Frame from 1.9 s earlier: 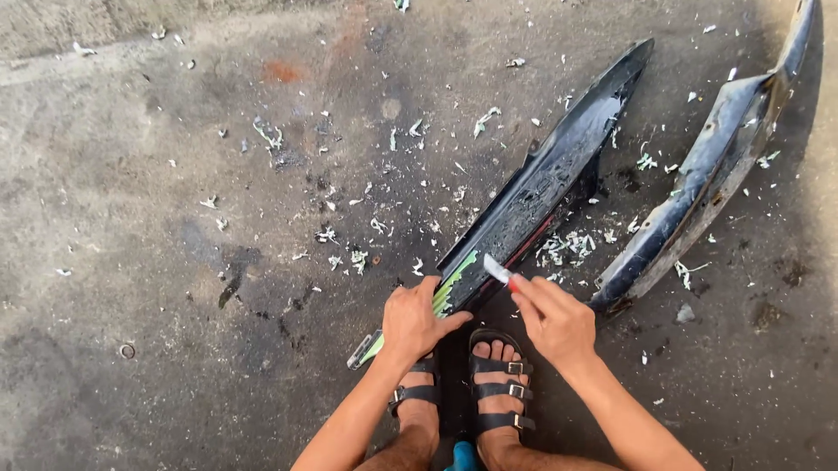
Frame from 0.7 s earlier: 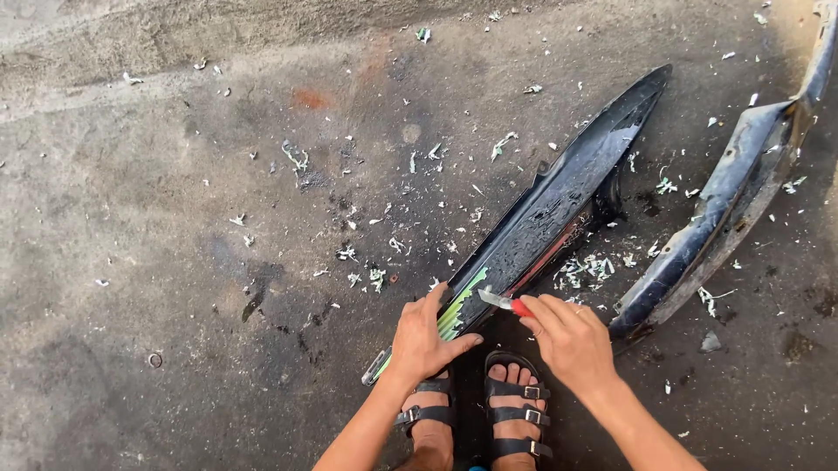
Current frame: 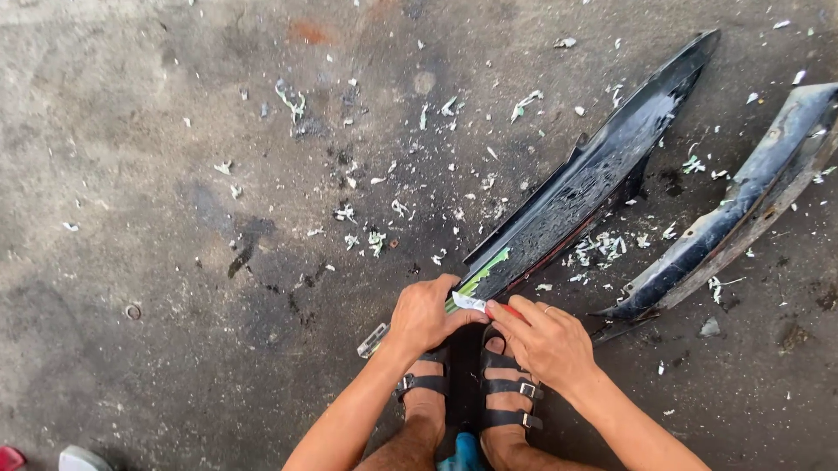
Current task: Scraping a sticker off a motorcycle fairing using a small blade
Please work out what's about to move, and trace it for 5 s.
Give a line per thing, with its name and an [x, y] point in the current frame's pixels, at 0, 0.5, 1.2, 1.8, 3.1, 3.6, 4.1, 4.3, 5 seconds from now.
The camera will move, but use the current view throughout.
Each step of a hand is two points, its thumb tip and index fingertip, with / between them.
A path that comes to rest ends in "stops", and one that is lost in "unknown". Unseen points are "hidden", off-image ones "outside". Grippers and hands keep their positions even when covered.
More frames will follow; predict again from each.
red-handled utility knife: [492, 309] [495, 307] [506, 285] [499, 301] [512, 274] [543, 245] [522, 286] [523, 280] [570, 258]
left hand: [483, 319]/[454, 289] [486, 317]/[453, 287] [499, 294]/[450, 297] [491, 305]/[456, 279] [505, 277]/[458, 301] [509, 283]/[463, 299] [510, 289]/[462, 301] [508, 285]/[462, 300] [510, 300]/[463, 303]
right hand: [507, 329]/[493, 305] [496, 320]/[490, 304] [514, 293]/[514, 279] [503, 312]/[501, 297] [513, 285]/[515, 271] [539, 259]/[542, 241] [520, 292]/[525, 282] [520, 285]/[525, 278] [556, 265]/[560, 263]

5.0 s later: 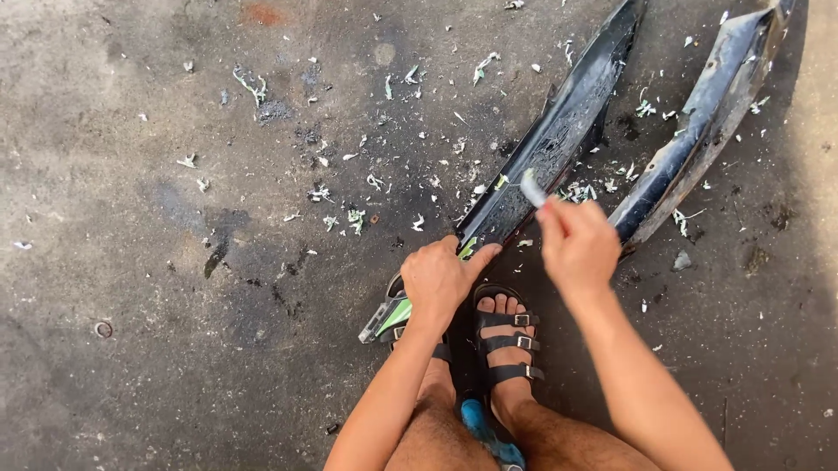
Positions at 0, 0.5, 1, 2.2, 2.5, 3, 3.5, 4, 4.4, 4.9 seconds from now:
red-handled utility knife: [546, 207] [539, 218] [510, 261] [478, 279] [476, 282] [480, 279] [486, 273] [486, 265] [473, 293] [473, 290]
black fairing with green sticker: [547, 154] [545, 153] [556, 155] [535, 159] [535, 161] [537, 156] [530, 156] stops
left hand: [497, 254]/[453, 267] [479, 289]/[453, 251] [484, 291]/[448, 239] [462, 293]/[435, 258] [461, 296]/[435, 266] [467, 292]/[435, 267] [475, 286]/[435, 270] [473, 274]/[429, 271] [452, 306]/[429, 268] [459, 302]/[428, 265]
right hand: [534, 216]/[538, 214] [533, 230]/[539, 220] [510, 263]/[514, 252] [475, 287]/[470, 279] [475, 290]/[469, 282] [477, 288]/[475, 280] [483, 282]/[483, 272] [484, 273]/[486, 263] [471, 302]/[466, 290] [471, 298]/[467, 287]

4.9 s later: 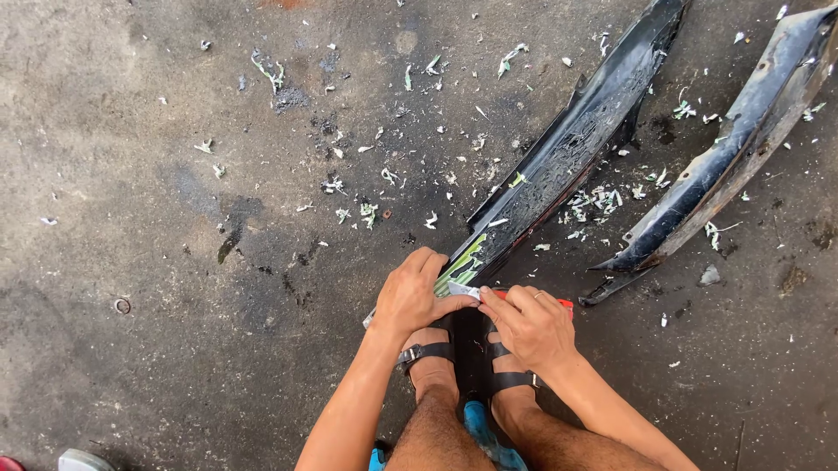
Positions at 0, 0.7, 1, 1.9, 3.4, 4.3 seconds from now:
red-handled utility knife: [487, 294] [496, 278] [500, 272] [489, 291] stops
black fairing with green sticker: [557, 164] [545, 159] [543, 161] [548, 161] [544, 154] [540, 157]
left hand: [471, 305]/[443, 264] [486, 286]/[438, 274] [486, 284]/[439, 270] [469, 301]/[439, 264] [468, 302]/[431, 266] [471, 298]/[429, 276]
right hand: [484, 302]/[481, 291] [495, 287]/[495, 275] [497, 280]/[499, 267] [487, 299]/[484, 287] [483, 299]/[482, 288] [481, 305]/[481, 288]

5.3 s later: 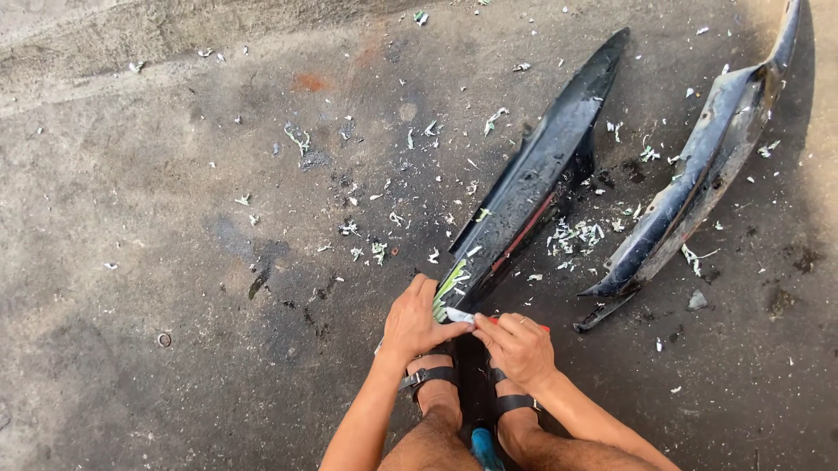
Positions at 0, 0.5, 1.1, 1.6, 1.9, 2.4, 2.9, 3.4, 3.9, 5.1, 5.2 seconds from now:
red-handled utility knife: [482, 319] [480, 314] [487, 303] [493, 298] [486, 307] [546, 226] [481, 262] [483, 269] [531, 193] [432, 237] [431, 230]
black fairing with green sticker: [524, 194] [526, 183] [522, 186] [524, 181] [530, 186] [515, 200] [506, 170] [512, 155] [487, 164] [476, 135] [473, 139]
left hand: [473, 331]/[438, 298] [469, 326]/[436, 291] [474, 315]/[432, 302] [472, 314]/[433, 298] [468, 320]/[431, 272] [449, 302]/[412, 266] [432, 299]/[404, 251] [437, 294]/[410, 256] [445, 268]/[426, 221] [440, 246]/[415, 237] [439, 241]/[414, 237]
right hand: [479, 327]/[477, 316] [478, 320]/[475, 310] [482, 312]/[481, 301] [490, 306]/[490, 296] [491, 296]/[495, 292] [533, 244]/[534, 233] [484, 269]/[483, 254] [498, 261]/[488, 247] [527, 189]/[523, 174] [432, 246]/[435, 235] [433, 242]/[436, 230]

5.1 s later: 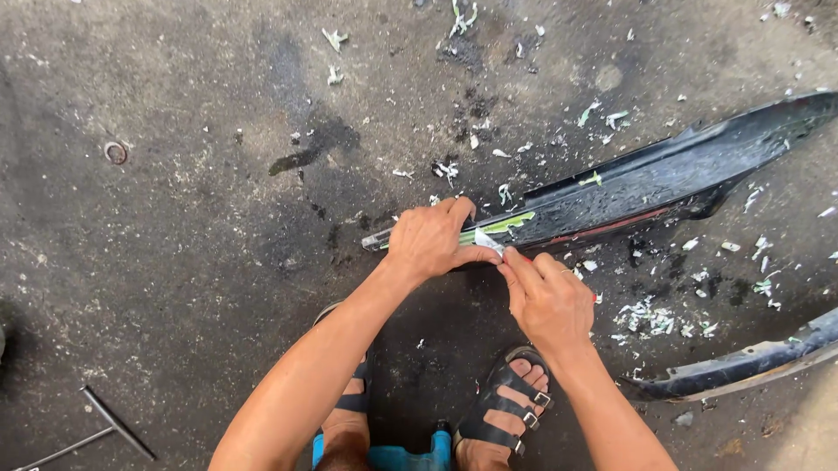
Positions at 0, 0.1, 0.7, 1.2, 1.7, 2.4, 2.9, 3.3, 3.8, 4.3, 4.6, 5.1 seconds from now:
red-handled utility knife: [505, 253] [510, 245] [506, 254] [510, 254] [515, 250] [521, 269] [527, 262] [524, 261] [520, 264] [523, 261] stops
left hand: [495, 257]/[463, 217] [499, 252]/[461, 216] [495, 262]/[473, 220] [500, 262]/[469, 223] [511, 258]/[465, 224] [512, 276]/[481, 230] [519, 270]/[482, 234] [516, 269]/[481, 233] [516, 271]/[481, 234] [516, 269]/[480, 234] [515, 261]/[484, 240] [517, 258]/[480, 248]
right hand: [503, 265]/[508, 251] [506, 261]/[513, 247] [504, 266]/[508, 254] [508, 265]/[512, 252] [512, 262]/[517, 251] [515, 278]/[522, 264] [522, 273]/[528, 262] [518, 274]/[524, 262] [516, 275]/[521, 264] [520, 273]/[524, 262] [523, 267]/[527, 256] [526, 267]/[527, 257]

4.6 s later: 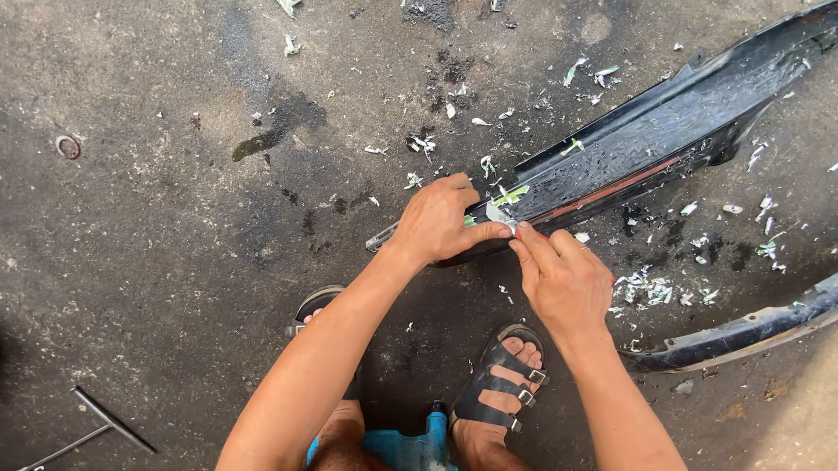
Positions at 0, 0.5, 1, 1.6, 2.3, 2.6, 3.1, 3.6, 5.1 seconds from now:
red-handled utility knife: [516, 228] [519, 229] [540, 215] [522, 237] [515, 244] [525, 235] [522, 236] [518, 242] [534, 227]
left hand: [508, 233]/[474, 211] [510, 230]/[470, 220] [512, 213]/[460, 234] [509, 243]/[465, 223] [509, 249]/[465, 227] [514, 241]/[464, 226] [513, 242]/[464, 228] [513, 249]/[462, 224] [515, 242]/[474, 226]
right hand: [515, 239]/[520, 227] [519, 240]/[520, 229] [534, 223]/[542, 211] [520, 246]/[525, 233] [515, 255]/[519, 243] [524, 249]/[528, 236] [519, 249]/[523, 237] [518, 254]/[522, 241] [535, 239]/[537, 227]

